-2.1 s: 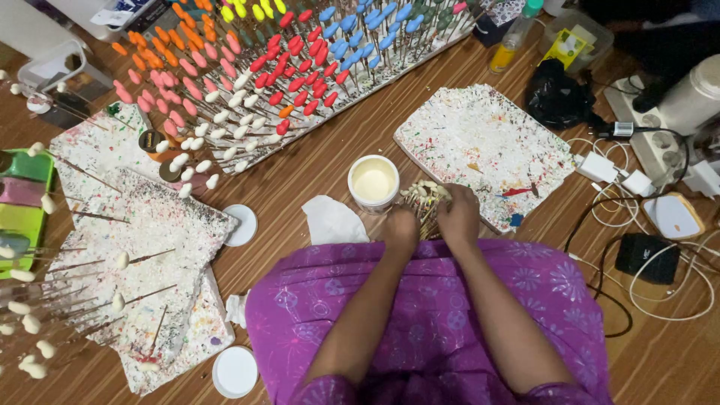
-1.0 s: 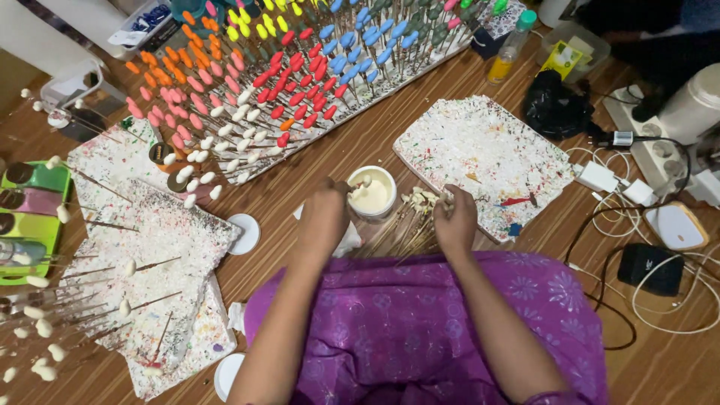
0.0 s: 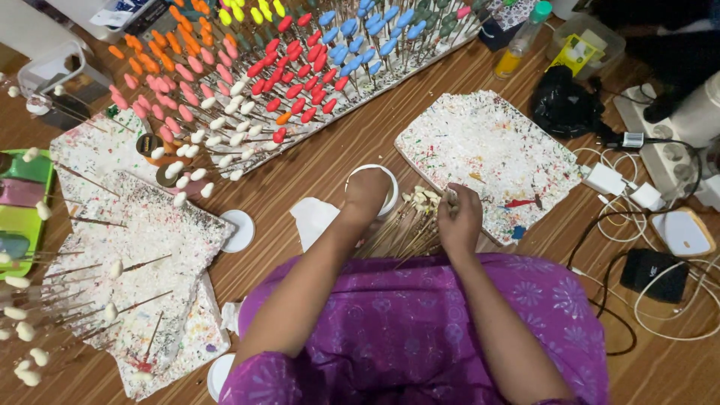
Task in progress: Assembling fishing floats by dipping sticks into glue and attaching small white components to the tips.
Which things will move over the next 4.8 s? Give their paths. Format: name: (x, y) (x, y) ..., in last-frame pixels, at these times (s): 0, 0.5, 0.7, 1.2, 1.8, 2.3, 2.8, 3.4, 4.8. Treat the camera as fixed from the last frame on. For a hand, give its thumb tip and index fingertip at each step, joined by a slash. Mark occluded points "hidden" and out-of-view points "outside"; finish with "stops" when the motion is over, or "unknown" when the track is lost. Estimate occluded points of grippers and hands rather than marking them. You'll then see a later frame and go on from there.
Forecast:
thin stick with white float tip: hidden hidden hidden (365, 199) (369, 196) (365, 184) stops
left hand: (372, 181)/(376, 189) (372, 180)/(376, 186) (366, 179)/(371, 183) (353, 221)/(354, 212) (366, 227)/(368, 219) (365, 213)/(363, 206) (363, 211)/(363, 209) (366, 213)/(363, 206) (360, 213)/(362, 211)
right hand: (442, 202)/(447, 187) (440, 204)/(447, 186) (441, 203)/(446, 186) (439, 203)/(442, 189) (438, 205)/(440, 192) (437, 204)/(438, 192) (436, 203)/(436, 192) (436, 204)/(434, 195) (433, 208)/(432, 199)

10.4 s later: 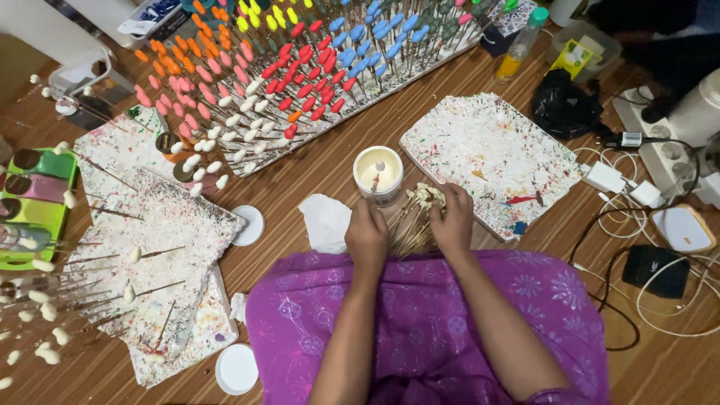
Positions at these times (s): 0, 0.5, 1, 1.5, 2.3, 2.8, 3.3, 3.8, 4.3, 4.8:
thin stick with white float tip: (375, 185) (373, 184) (370, 184) (367, 184) (368, 184) (370, 181) (373, 187) (408, 204) (439, 193) (445, 186)
left hand: (372, 209)/(374, 210) (372, 207)/(370, 200) (369, 208)/(367, 201) (367, 207)/(365, 200) (366, 208)/(364, 198) (369, 206)/(369, 209) (373, 209)/(371, 211) (414, 211)/(407, 211) (405, 227)/(404, 225) (404, 232)/(400, 230)
right hand: (437, 206)/(437, 187) (436, 206)/(437, 189) (436, 206)/(437, 190) (435, 207)/(437, 191) (436, 206)/(435, 191) (436, 207)/(434, 193) (435, 205)/(432, 192) (416, 204)/(417, 194) (439, 195)/(445, 189) (442, 195)/(447, 189)

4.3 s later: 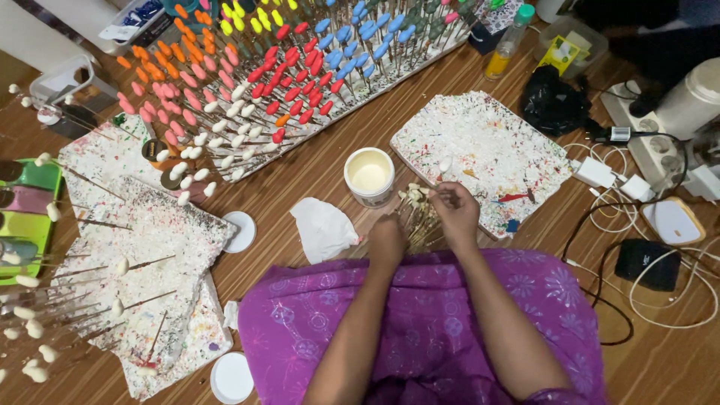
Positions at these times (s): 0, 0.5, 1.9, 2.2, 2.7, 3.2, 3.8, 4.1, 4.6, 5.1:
thin stick with white float tip: (432, 194) (438, 186) (453, 187) (449, 192) (438, 196) (437, 194) stops
thin stick with knobbly cream float tip: hidden hidden hidden (396, 191) (372, 209) (396, 226) (398, 226) (398, 225) (398, 226) (391, 220)
left hand: (399, 228)/(398, 225) (399, 233)/(395, 231) (399, 221)/(397, 217) (394, 202)/(394, 204) (376, 205)/(376, 204) (410, 216)/(409, 214) (409, 214)/(408, 212) (409, 214)/(410, 211) (410, 215)/(408, 214) (401, 212)/(402, 209)
right hand: (432, 195)/(439, 189) (435, 195)/(440, 189) (448, 193)/(453, 185) (443, 194)/(447, 188) (435, 201)/(437, 198) (436, 204)/(438, 198) (435, 204)/(436, 200) (433, 203)/(435, 199) (434, 203)/(436, 198) (432, 203)/(438, 193)

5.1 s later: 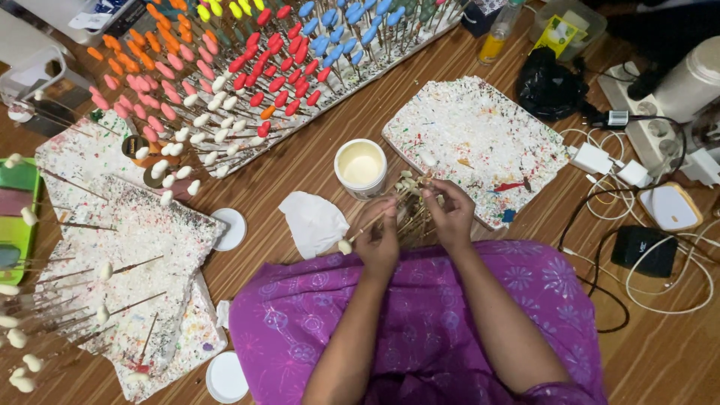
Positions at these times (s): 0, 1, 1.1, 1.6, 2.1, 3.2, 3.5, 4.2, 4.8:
thin stick with white float tip: (425, 181) (424, 181) (424, 181) (425, 182) (425, 182) (431, 207) stops
thin stick with knobbly cream float tip: (382, 214) (384, 212) (384, 212) (384, 212) (383, 213) (375, 204) (372, 203) (394, 214) (394, 213)
left hand: (393, 205)/(393, 203) (397, 203)/(396, 200) (397, 203)/(396, 200) (396, 203)/(395, 200) (395, 203)/(393, 198) (389, 199)/(387, 194) (382, 197)/(381, 191) (415, 204)/(414, 198) (413, 202)/(412, 198)
right hand: (424, 194)/(430, 184) (423, 195)/(430, 183) (423, 194)/(429, 184) (423, 193)/(428, 183) (423, 194)/(429, 183) (441, 187)/(429, 177) (443, 191)/(429, 186) stops

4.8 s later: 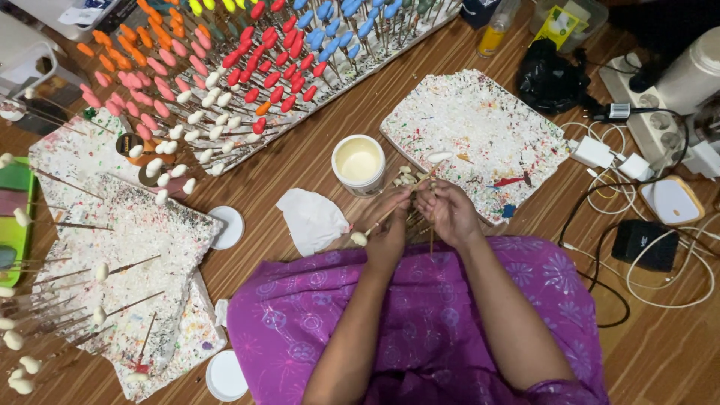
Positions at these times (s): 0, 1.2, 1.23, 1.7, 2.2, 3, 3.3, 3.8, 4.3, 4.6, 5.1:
thin stick with white float tip: (433, 202) (432, 203) (432, 203) (432, 203) (434, 203) (493, 152) (505, 87) (494, 70) (482, 60) (481, 60) (471, 77)
thin stick with knobbly cream float tip: (391, 210) (394, 211) (394, 211) (389, 211) (383, 210) (388, 189) (417, 166) (434, 131) (431, 126) (430, 124) (418, 148)
left hand: (410, 199)/(409, 195) (413, 201)/(412, 196) (414, 201)/(412, 196) (407, 200)/(405, 195) (398, 200)/(397, 198) (401, 169)/(404, 164) (429, 153)/(430, 143) (441, 119)/(444, 114) (439, 115)/(441, 112) (438, 112)/(440, 111) (427, 146)/(426, 153)
right hand: (439, 190)/(422, 185) (439, 190)/(426, 187) (439, 191)/(425, 187) (436, 191)/(417, 184) (438, 190)/(422, 187) (504, 149)/(510, 144) (499, 94)/(513, 86) (483, 74)/(489, 69) (474, 67)/(480, 65) (472, 69)/(478, 65) (460, 133)/(465, 120)

